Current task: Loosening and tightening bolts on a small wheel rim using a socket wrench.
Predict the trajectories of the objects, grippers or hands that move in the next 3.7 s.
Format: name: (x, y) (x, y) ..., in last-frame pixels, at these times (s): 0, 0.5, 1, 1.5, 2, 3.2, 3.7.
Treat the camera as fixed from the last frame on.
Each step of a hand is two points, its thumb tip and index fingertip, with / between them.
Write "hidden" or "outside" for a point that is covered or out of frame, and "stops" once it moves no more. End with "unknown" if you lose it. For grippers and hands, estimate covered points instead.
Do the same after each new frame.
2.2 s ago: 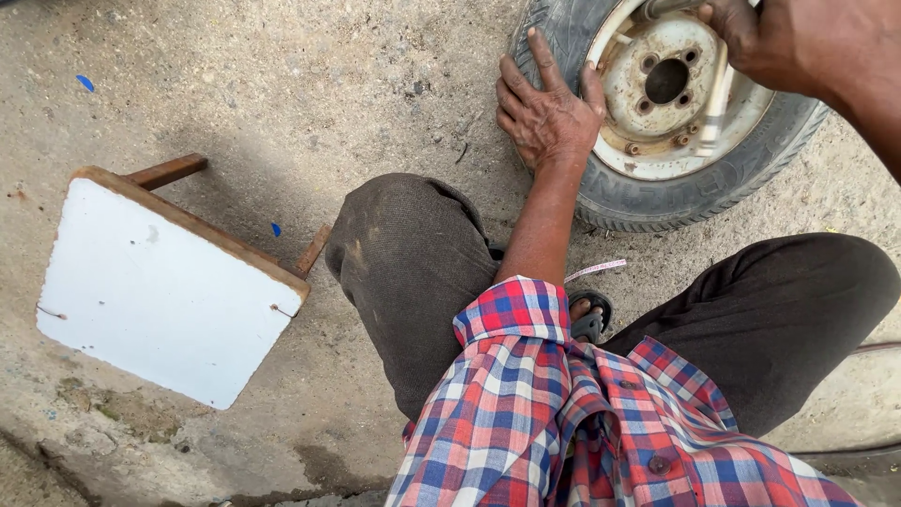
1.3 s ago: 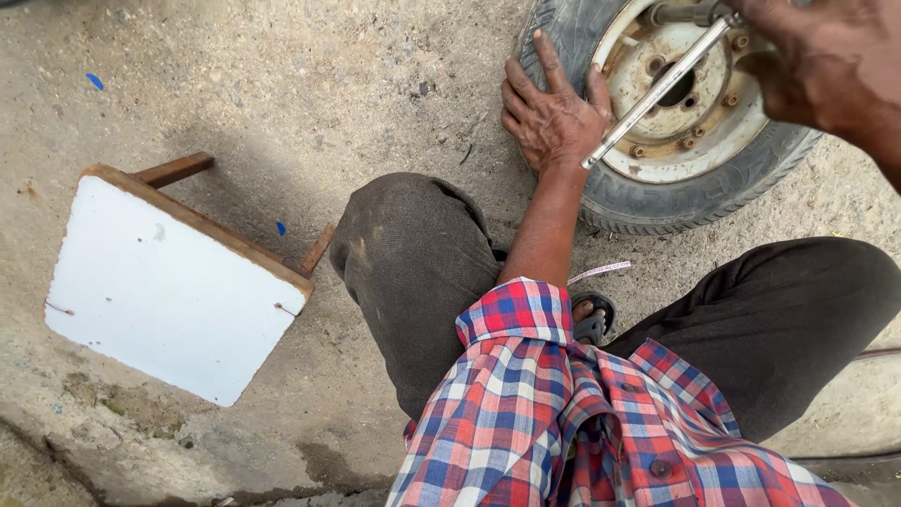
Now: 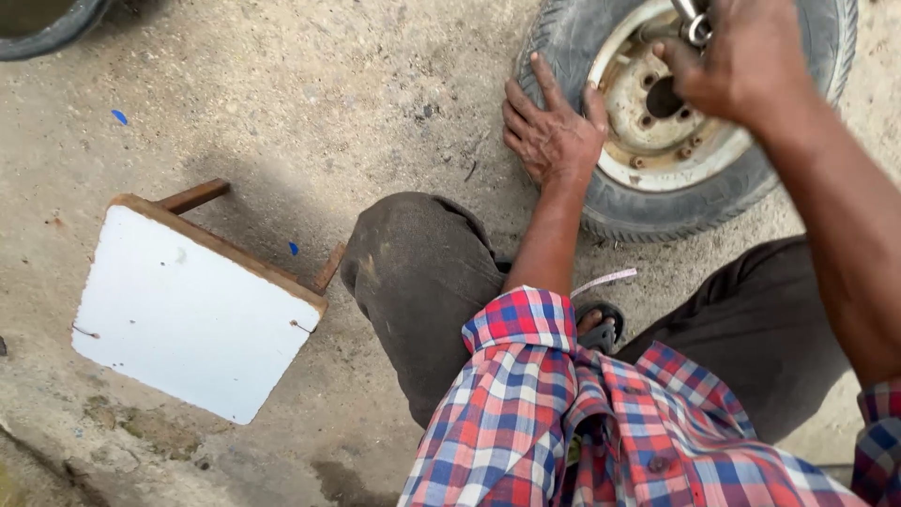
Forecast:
chrome T-handle socket wrench: (697, 28) (721, 79) (755, 91) (760, 80) stops
dark tubular socket spanner: (662, 32) (662, 32) (662, 32) (677, 9) hidden hidden (673, 18)
left hand: (590, 93)/(532, 59) (587, 92)/(527, 57) (585, 95)/(525, 61) (582, 95)/(523, 61) (589, 94)/(530, 58) (585, 102)/(529, 69) (575, 108)/(513, 74)
right hand: (677, 44)/(697, 7) (709, 9)/outside (739, 104)/(756, 85) (674, 26)/(693, 0) unknown

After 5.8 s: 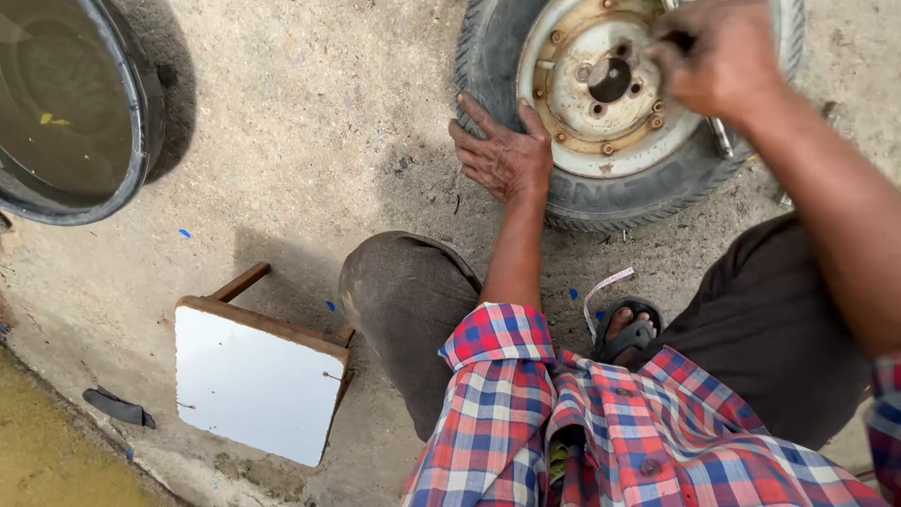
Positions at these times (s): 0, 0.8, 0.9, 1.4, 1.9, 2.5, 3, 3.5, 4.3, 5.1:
small wheel with grey tyre and white rim: (614, 79) (619, 67) (623, 67) (627, 68) (625, 64) (621, 72) (626, 74) (619, 74) (622, 74) (626, 78)
dark tubular socket spanner: (676, 42) (569, 29) (580, 34) (586, 32) (569, 39) (617, 140) (621, 113) (633, 123) (653, 139) (662, 102)
right hand: (666, 53)/(672, 33) (570, 37)/(576, 29) (576, 32)/(582, 26) (577, 38)/(584, 23) (569, 36)/(581, 23) (612, 146)/(637, 153) (622, 136)/(628, 157) (619, 146)/(626, 157) (668, 117)/(688, 144) (665, 117)/(674, 140)

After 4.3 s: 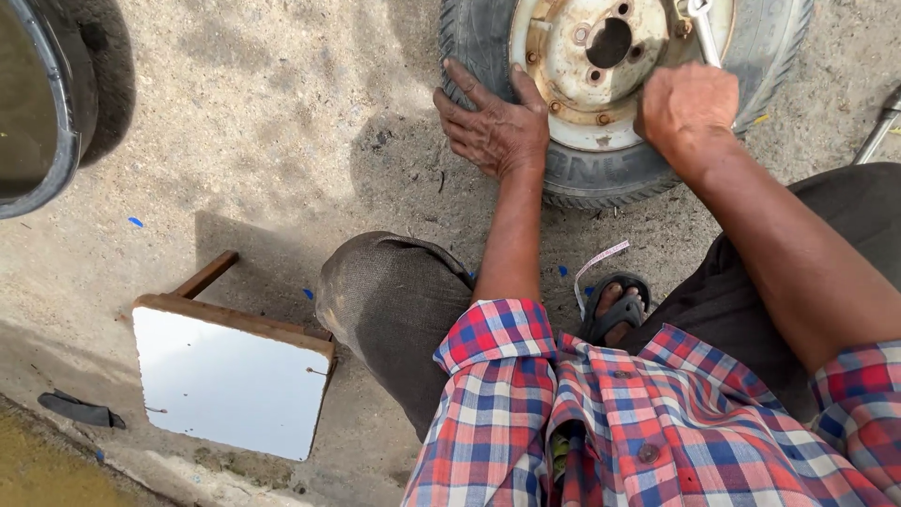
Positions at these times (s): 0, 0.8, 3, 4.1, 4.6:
chrome T-handle socket wrench: (700, 11) (700, 11) outside (580, 78) (580, 78)
dark tubular socket spanner: (645, 113) (654, 72) (687, 27) (675, 26) (663, 30)
right hand: (661, 89)/(682, 117) (657, 88)/(666, 112) (690, 29)/outside (693, 50)/(698, 50) (684, 45)/(696, 47)

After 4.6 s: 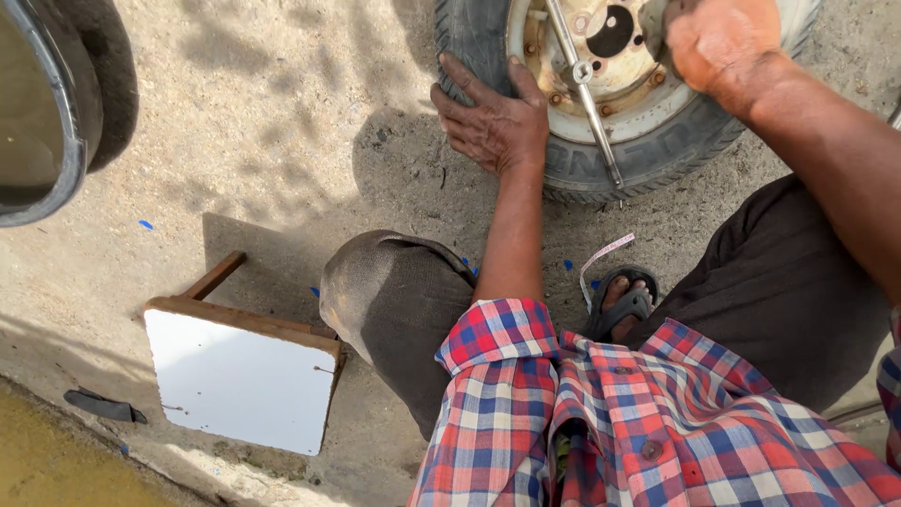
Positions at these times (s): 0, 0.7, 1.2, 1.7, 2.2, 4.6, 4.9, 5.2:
small wheel with grey tyre and white rim: (614, 34) (619, 32) (620, 33) (622, 34) (626, 19) (627, 28) (611, 35) (620, 27)
dark tubular socket spanner: (667, 23) (681, 12) (793, 3) outside outside hidden hidden hidden
left hand: (517, 63)/(442, 55) (516, 66)/(442, 55) (517, 66)/(442, 57) (519, 64)/(444, 53) (517, 58)/(441, 50) (510, 66)/(437, 56) (504, 63)/(432, 54) (506, 54)/(425, 44)
right hand: (689, 38)/(703, 40) (695, 42)/(698, 40) (758, 38)/(769, 13) unknown

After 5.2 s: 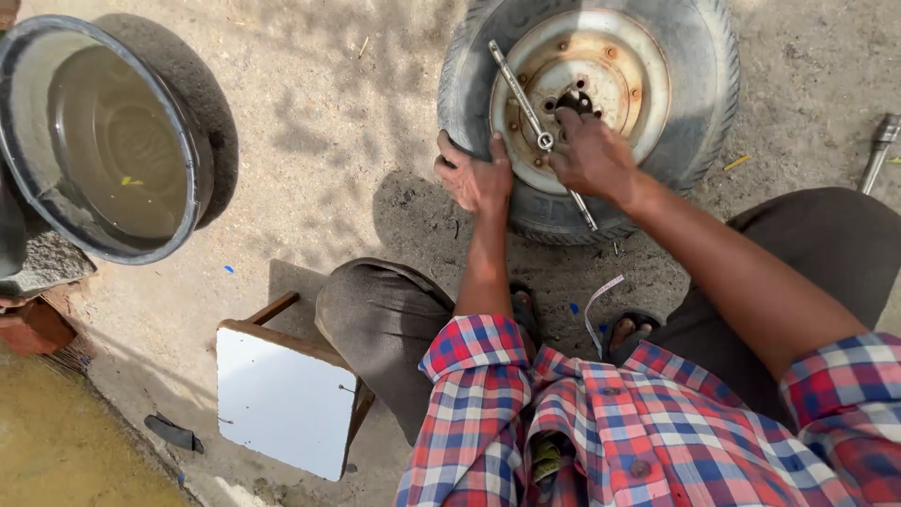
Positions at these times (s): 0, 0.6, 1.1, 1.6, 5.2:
small wheel with grey tyre and white rim: (580, 104) (602, 106) (619, 99) (633, 92) (635, 70)
chrome T-handle socket wrench: (545, 141) (702, 104) (714, 59) (724, 19) hidden
left hand: (491, 134)/(429, 134) (445, 136)/(465, 142) (492, 113)/(481, 142) (501, 95)/(467, 138) (492, 91)/(504, 118)
right hand: (556, 153)/(564, 111) (680, 73)/(686, 56) (742, 28)/(749, 23) (645, 79)/(670, 40) unknown

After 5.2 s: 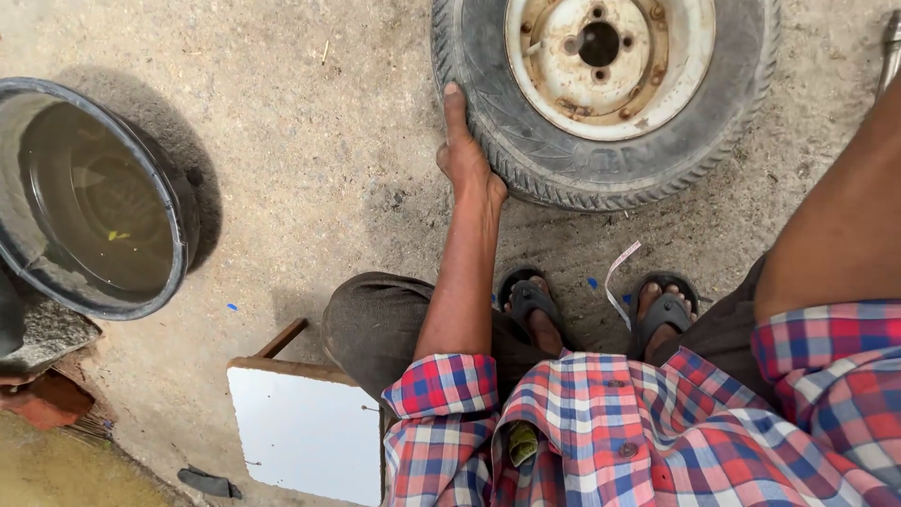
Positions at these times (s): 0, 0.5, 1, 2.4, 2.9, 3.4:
small wheel with grey tyre and white rim: (602, 44) (600, 47) (586, 56) (578, 67) (595, 83) (577, 77)
left hand: (453, 92)/(476, 115) (455, 93)/(478, 113) (443, 105)/(459, 115) (463, 71)/(386, 52) (370, 104)/(373, 79) (436, 123)/(421, 124)

